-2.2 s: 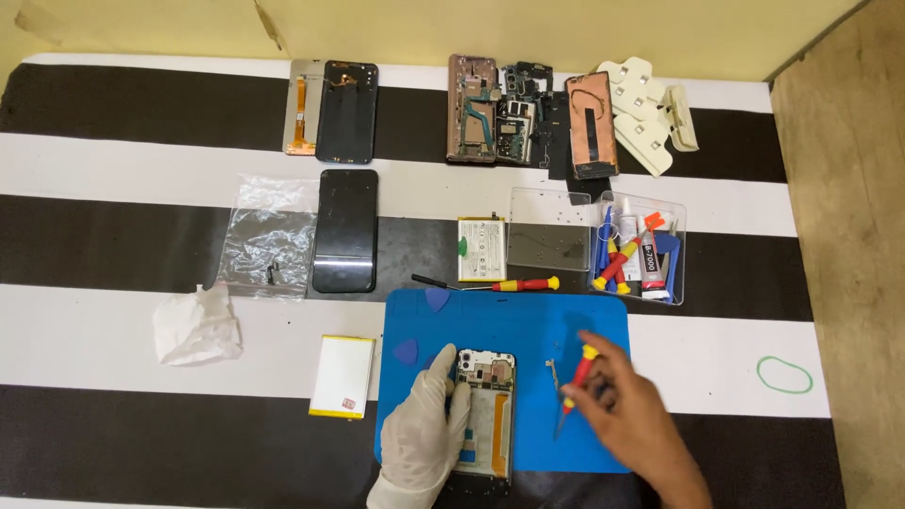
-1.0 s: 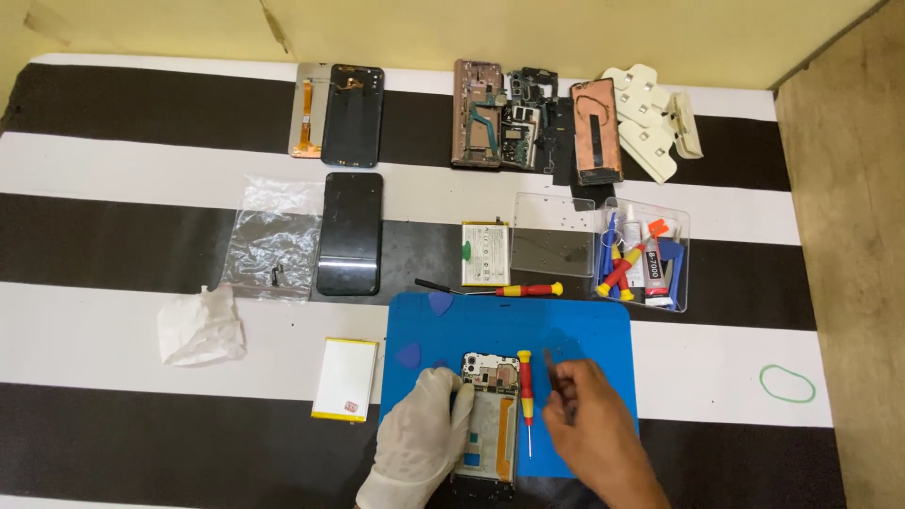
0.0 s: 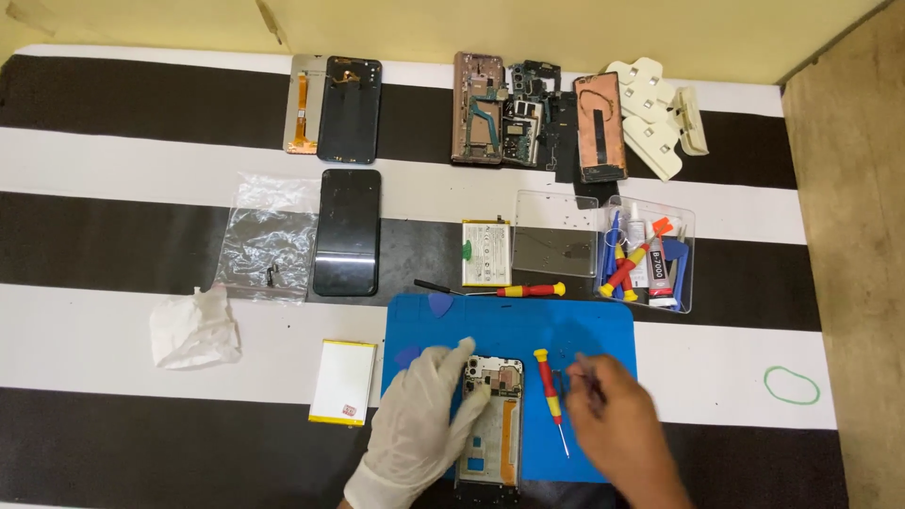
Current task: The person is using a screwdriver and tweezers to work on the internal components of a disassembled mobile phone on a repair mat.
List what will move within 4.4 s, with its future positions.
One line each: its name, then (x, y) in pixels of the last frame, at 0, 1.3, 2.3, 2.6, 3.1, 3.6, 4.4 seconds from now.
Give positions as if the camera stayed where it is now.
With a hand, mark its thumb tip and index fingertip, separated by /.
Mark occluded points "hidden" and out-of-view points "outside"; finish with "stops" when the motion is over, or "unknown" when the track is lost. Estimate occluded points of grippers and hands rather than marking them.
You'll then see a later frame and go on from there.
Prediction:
metal tweezers: (577, 373) (570, 381) (569, 380) (569, 382) (561, 387) (553, 382) (562, 373)
left hand: (486, 389)/(467, 341) (492, 390)/(491, 343) (492, 388)/(491, 343) (492, 389)/(492, 343) (493, 388)/(492, 344) (477, 375)/(481, 343) (471, 374)/(474, 337)
right hand: (571, 389)/(570, 363) (542, 385)/(548, 370) (544, 382)/(546, 369) (541, 381)/(545, 369) (536, 390)/(539, 371) (528, 383)/(529, 369) (535, 372)/(537, 364)

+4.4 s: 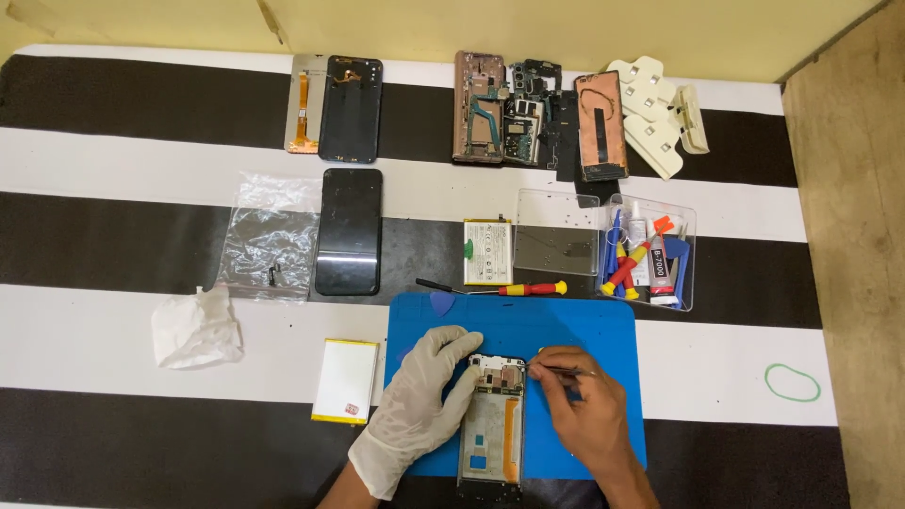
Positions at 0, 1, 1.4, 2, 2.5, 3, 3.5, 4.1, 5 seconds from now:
metal tweezers: (564, 370) (576, 362) (580, 362) (567, 368) (558, 379) (533, 407) (551, 362) (545, 351) (542, 337)
small white camera bracket: (498, 362) (495, 365) (485, 348) (467, 343) (481, 343) stops
left hand: (474, 372)/(476, 335) (476, 379)/(478, 342) (478, 372)/(473, 340) (446, 352)/(446, 320) (479, 388)/(470, 333) (477, 386)/(468, 342) (484, 394)/(472, 338) stops
right hand: (538, 370)/(539, 362) (548, 366)/(552, 355) (553, 364)/(558, 353) (536, 372)/(538, 359) (529, 381)/(532, 371) (504, 409)/(513, 395) (530, 372)/(532, 358) (527, 361)/(528, 347) (521, 347)/(521, 340)

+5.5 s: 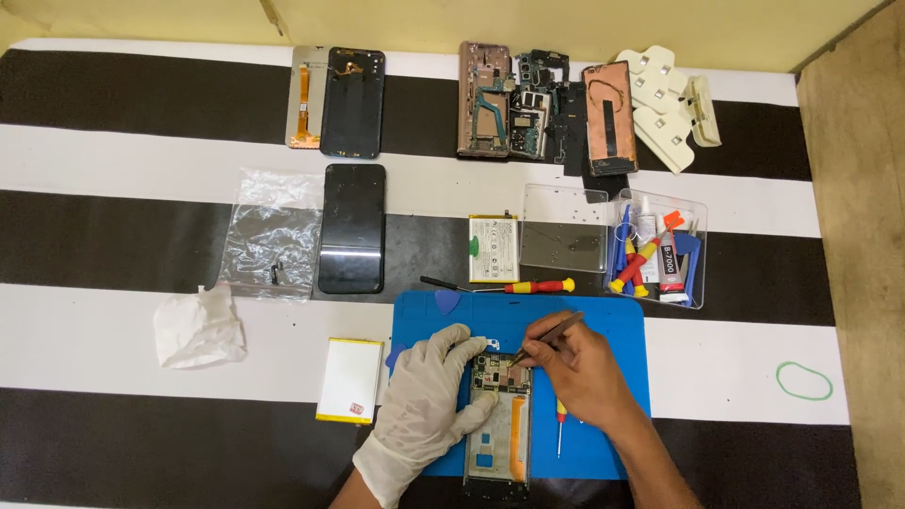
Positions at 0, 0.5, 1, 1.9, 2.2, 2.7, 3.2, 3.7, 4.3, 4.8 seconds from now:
left hand: (492, 394)/(479, 338) (491, 395)/(489, 345) (493, 394)/(496, 353) (492, 395)/(491, 357) (493, 394)/(487, 344) (492, 394)/(489, 349) (491, 396)/(493, 352) (492, 392)/(499, 353) (491, 394)/(498, 363) (492, 395)/(498, 361)

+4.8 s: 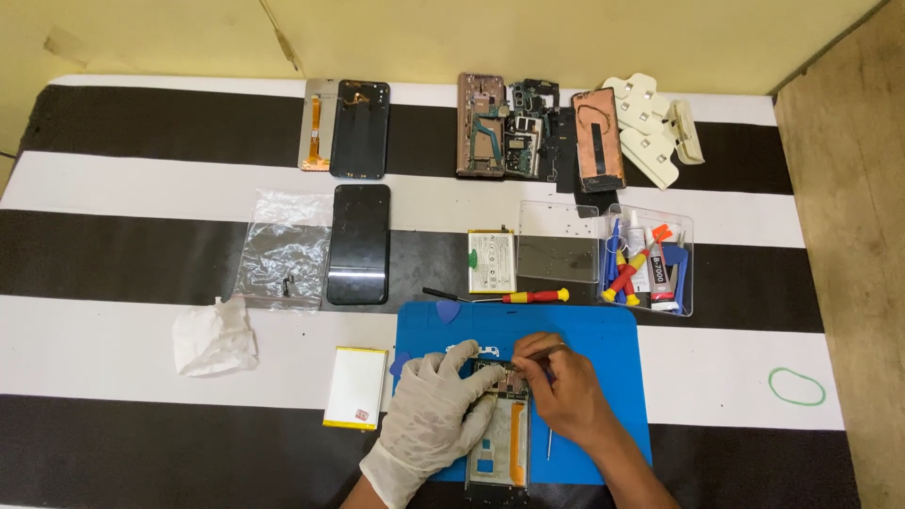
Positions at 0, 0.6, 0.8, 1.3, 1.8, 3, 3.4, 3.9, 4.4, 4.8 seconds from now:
metal tweezers: (542, 353) (556, 351) (548, 356) (551, 357) (557, 356) (560, 352) (563, 354) (556, 352) (549, 343) (547, 347)
left hand: (491, 398)/(496, 366) (452, 368)/(467, 345) (460, 370)/(473, 345) (476, 379)/(482, 348) (480, 389)/(485, 347) (478, 404)/(461, 391) (489, 432)/(456, 422) (482, 441)/(457, 422) (480, 441)/(458, 424) (477, 430)/(448, 405)
right hand: (521, 359)/(522, 362) (534, 353)/(531, 350) (525, 360)/(524, 354) (526, 360)/(523, 355) (530, 358)/(532, 356) (537, 360)/(541, 365) (539, 364)/(543, 361) (534, 359)/(538, 355) (529, 349)/(533, 345) (528, 354)/(527, 351)

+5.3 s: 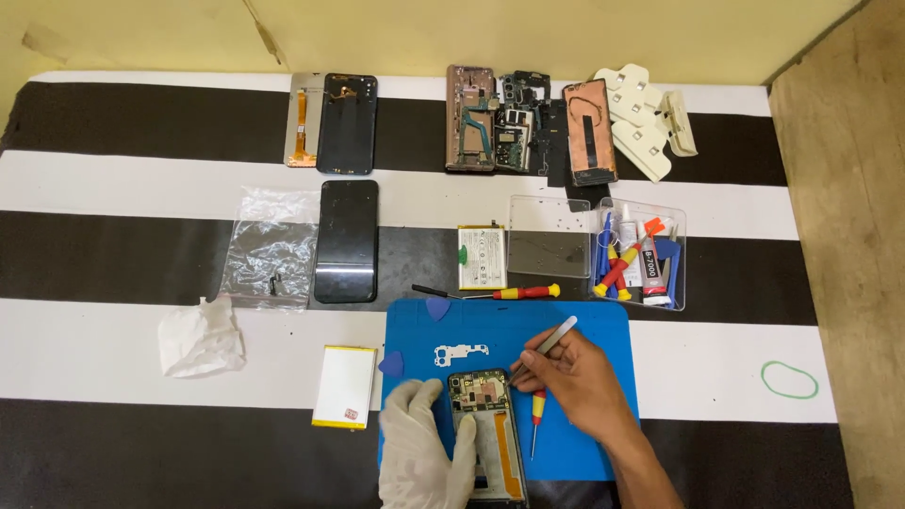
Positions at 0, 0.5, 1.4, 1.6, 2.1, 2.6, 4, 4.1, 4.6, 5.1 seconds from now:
metal tweezers: (547, 344) (546, 344) (550, 348) (556, 343) (591, 338) (561, 364) (590, 354) (607, 347) (592, 341) (599, 333)
opened phone chassis with orange flex cable: (486, 438) (490, 441) (498, 443) (496, 436) (503, 430) (505, 431) (491, 404) (495, 396) stops
left hand: (468, 418)/(430, 381) (462, 414)/(442, 374) (449, 401)/(453, 363) (469, 399)/(459, 352) (491, 387)/(495, 349) (495, 391)/(496, 353) (478, 361)/(475, 319) (485, 354)/(482, 310) stops
right hand: (524, 355)/(523, 350) (522, 356)/(521, 351) (529, 356)/(525, 350) (536, 349)/(533, 344) (566, 341)/(566, 334) (532, 368)/(538, 353) (562, 347)/(566, 345) (583, 334)/(589, 334) (566, 335)/(572, 330) (579, 325)/(585, 321)

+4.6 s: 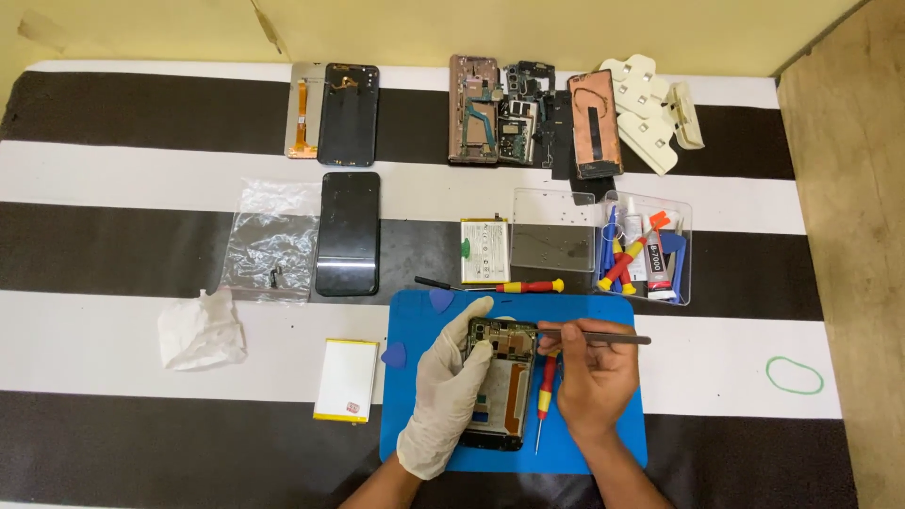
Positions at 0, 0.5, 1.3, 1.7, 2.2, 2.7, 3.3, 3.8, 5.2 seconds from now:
metal tweezers: (597, 336) (603, 329) (598, 335) (594, 334) (592, 334) (593, 335) (593, 339) (590, 338) (576, 348)
left hand: (487, 342)/(486, 302) (488, 342)/(485, 302) (485, 341)/(482, 301) (503, 348)/(486, 299) (500, 346)/(483, 300) (499, 347)/(482, 300) (507, 353)/(484, 303) (504, 350)/(483, 302) (487, 347)/(484, 305)
right hand: (570, 330)/(577, 326) (583, 321)/(590, 317) (577, 329)/(584, 323) (575, 329)/(580, 321) (570, 332)/(578, 324) (566, 331)/(577, 326) (565, 333)/(575, 330) (562, 335)/(573, 332) (547, 343)/(559, 338)

